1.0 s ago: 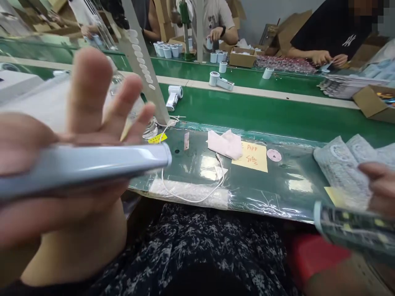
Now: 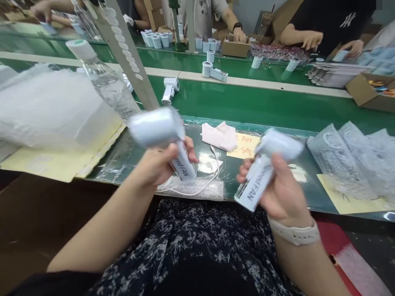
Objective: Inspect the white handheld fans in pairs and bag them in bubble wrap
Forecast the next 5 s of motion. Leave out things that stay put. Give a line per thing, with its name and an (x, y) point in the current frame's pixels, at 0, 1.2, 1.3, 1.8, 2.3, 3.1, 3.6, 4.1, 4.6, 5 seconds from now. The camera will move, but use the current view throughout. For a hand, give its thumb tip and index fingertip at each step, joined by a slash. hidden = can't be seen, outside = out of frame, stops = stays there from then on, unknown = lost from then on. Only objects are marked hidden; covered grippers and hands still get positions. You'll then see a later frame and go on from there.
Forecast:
white handheld fan: (168, 141) (199, 142) (197, 146) (200, 146) stops
white handheld fan: (265, 167) (265, 163) (249, 158) (248, 155) (249, 159) (246, 171) (236, 167) (238, 171) (239, 172) (261, 204)
left hand: (178, 142)/(187, 135) (197, 154)/(192, 138) (198, 154)/(193, 138) (199, 154)/(195, 138) stops
right hand: (276, 153)/(259, 156) (232, 169)/(235, 168) (233, 167)/(235, 167) (234, 165)/(237, 159) (239, 167)/(236, 156) (251, 178)/(234, 174) (246, 198)/(227, 162) (257, 205)/(232, 160) (263, 211)/(233, 159) (303, 278)/(249, 181)

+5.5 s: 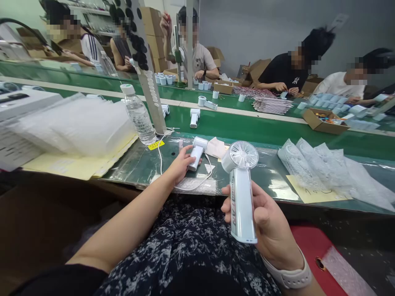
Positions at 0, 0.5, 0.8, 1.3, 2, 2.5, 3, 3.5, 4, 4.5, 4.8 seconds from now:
white handheld fan: (196, 153) (196, 152) (198, 150) (207, 166) hidden hidden (258, 156) stops
white handheld fan: (242, 189) (248, 187) (237, 178) (231, 154) hidden hidden (228, 140) (230, 143) (216, 154) (219, 160) (217, 159)
bubble wrap bag: hidden hidden hidden hidden hidden hidden hidden hidden hidden (91, 115) (97, 127)
left hand: (197, 159)/(193, 147) (197, 160)/(194, 146) (198, 161)/(191, 144) (201, 168)/(202, 149) (66, 171)/(68, 174) unknown
right hand: (262, 215)/(235, 175) (256, 202)/(240, 179) (225, 181)/(227, 177) (211, 162)/(214, 161) unknown

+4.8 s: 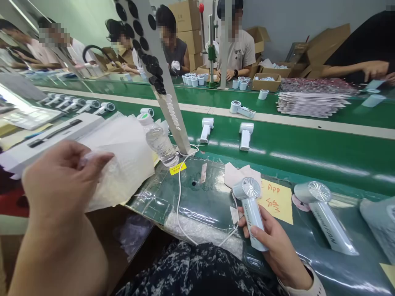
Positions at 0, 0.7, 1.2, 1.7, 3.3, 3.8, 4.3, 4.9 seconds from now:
white handheld fan: (252, 210) (230, 206) (238, 220) (170, 219) (82, 239) (95, 235) (118, 239) hidden
bubble wrap bag: (117, 164) (193, 176) (209, 173) (165, 237) (78, 242) (95, 235) (118, 239) hidden
white charging cable: (193, 241) (193, 241) (193, 241) hidden (203, 246) (205, 248) (206, 247) (224, 234)
white handheld fan: (206, 130) (206, 130) (206, 130) (206, 130) (206, 130) (206, 130) (206, 130) (243, 127)
left hand: (123, 150)/(106, 161) (214, 187)/(219, 181) (222, 216)/(244, 208) (160, 186)/(165, 159) (106, 187)/(100, 175) (66, 193)/(60, 198) (80, 163)/(76, 159) (249, 137)/(245, 132)
right hand: (250, 223)/(243, 207) (234, 224)/(230, 204) (236, 213)/(229, 214) (233, 268)/(216, 251) (243, 197)/(241, 194) (240, 202)/(240, 199) (235, 199)/(237, 200) (232, 196)/(229, 192)

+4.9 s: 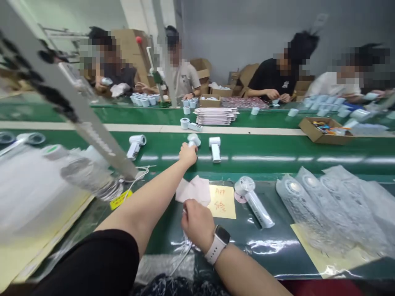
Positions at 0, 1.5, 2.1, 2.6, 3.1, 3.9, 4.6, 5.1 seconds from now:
white charging cable: (180, 261) outside outside outside (140, 280) stops
white handheld fan: (215, 148) (141, 197) (130, 203) (139, 201) (178, 199) (196, 217) (195, 227) (201, 220)
white handheld fan: (193, 144) (124, 210) (113, 216) (124, 217) (160, 237) (159, 221) (159, 219) (165, 216)
left hand: (200, 152)/(196, 148) (81, 211)/(142, 208) (70, 213)/(129, 214) (77, 221)/(142, 212) (144, 246)/(163, 207) (155, 252)/(173, 222) (165, 230)/(173, 213) (172, 227)/(173, 218)
right hand: (187, 214)/(183, 211) (151, 255)/(157, 273) (155, 246)/(158, 270) (162, 236)/(165, 260) (175, 234)/(174, 212) (191, 230)/(191, 213) (193, 233)/(189, 227) (198, 226)/(195, 218)

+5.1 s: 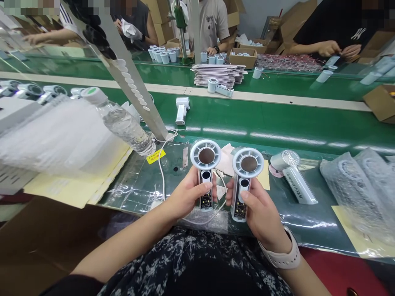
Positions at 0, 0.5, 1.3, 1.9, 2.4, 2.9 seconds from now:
white handheld fan: (244, 183) (249, 190) (245, 194) (249, 202) (254, 191) (252, 194)
white handheld fan: (206, 173) (202, 173) (216, 187) (213, 182) (222, 190) (223, 191)
left hand: (215, 184)/(212, 176) (212, 190)/(209, 181) (214, 191)/(216, 173) (214, 186)/(219, 188) (220, 197)/(227, 178) (222, 200)/(225, 182)
right hand: (240, 188)/(234, 180) (230, 201)/(235, 193) (255, 188)/(238, 186) (256, 185)/(239, 201) (266, 183)/(253, 171) (257, 184)/(247, 170)

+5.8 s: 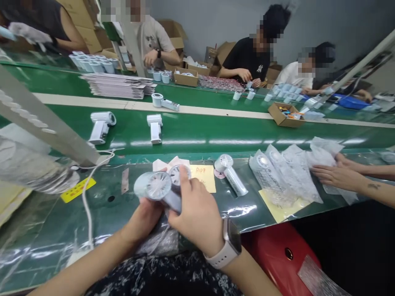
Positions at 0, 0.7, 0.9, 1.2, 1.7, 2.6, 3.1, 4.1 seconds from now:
white handheld fan: (230, 173) (230, 173) (239, 166) (254, 163) (255, 166) stops
white charging cable: (91, 234) (91, 234) (91, 234) (91, 234) (110, 279) (122, 273) outside outside
white handheld fan: (179, 177) (218, 172) (224, 169) (241, 164) (245, 169) stops
white handheld fan: (162, 192) (202, 175) (209, 172) (228, 165) (231, 170) stops
white handheld fan: (155, 128) (155, 128) (155, 128) (155, 128) (155, 128) (151, 154) (128, 171) (115, 185)
white handheld fan: (101, 127) (101, 127) (101, 127) (101, 127) (115, 127) (128, 150) (80, 192) (53, 210)
left hand: (148, 192)/(170, 172) (172, 197)/(174, 192) (138, 210)/(139, 211) (106, 160)/(106, 164) (132, 135)/(127, 133) (133, 165)/(149, 154) (47, 181)/(123, 183) (13, 199)/(106, 199)
right hand: (177, 208)/(182, 166) (212, 185)/(211, 165) (216, 181)/(221, 161) (232, 169)/(239, 157) (154, 207)/(158, 204) (159, 201)/(154, 197) (136, 233)/(145, 245) (138, 235)/(146, 256)

